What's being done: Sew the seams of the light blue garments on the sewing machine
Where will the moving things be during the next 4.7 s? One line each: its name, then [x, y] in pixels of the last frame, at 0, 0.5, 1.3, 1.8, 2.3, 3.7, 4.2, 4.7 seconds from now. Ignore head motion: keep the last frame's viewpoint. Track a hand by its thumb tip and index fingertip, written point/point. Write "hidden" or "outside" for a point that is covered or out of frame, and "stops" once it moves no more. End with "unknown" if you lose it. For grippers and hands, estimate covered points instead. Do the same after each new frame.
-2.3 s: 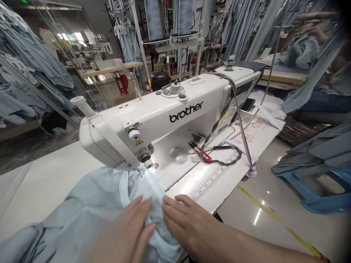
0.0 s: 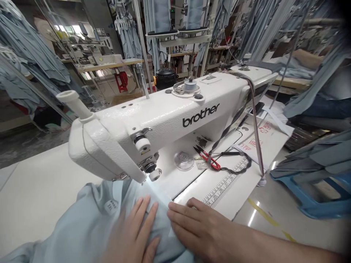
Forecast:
light blue shirt with size label: [101, 223] [94, 211] [97, 217] [92, 215] [95, 215] [98, 218] [119, 233] [111, 226]
left hand: [154, 234]/[157, 205] [131, 209]/[136, 188] [151, 227]/[151, 198] [147, 221]/[148, 194] [146, 227]/[150, 197] unknown
right hand: [184, 240]/[171, 227] [162, 212]/[162, 209] [171, 224]/[166, 220] [171, 218]/[166, 217] [167, 215]/[167, 217] [152, 208]/[155, 207] [183, 245]/[167, 235] [179, 248]/[166, 231]

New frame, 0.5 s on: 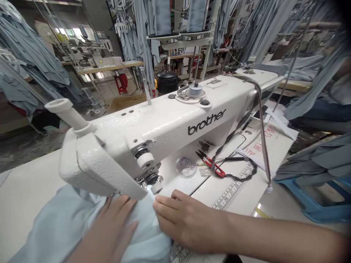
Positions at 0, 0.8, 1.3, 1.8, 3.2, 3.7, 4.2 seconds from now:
light blue shirt with size label: [90, 225] [94, 233] [89, 231] [92, 231] [95, 234] [118, 252] [109, 245]
left hand: [131, 220]/[137, 197] [152, 241]/[152, 208] [149, 235]/[149, 204] [148, 241]/[152, 208] unknown
right hand: [165, 225]/[164, 221] [175, 240]/[169, 234] [174, 232]/[169, 231] [170, 229]/[170, 230] [154, 220]/[156, 220] outside/[171, 251] outside/[169, 247]

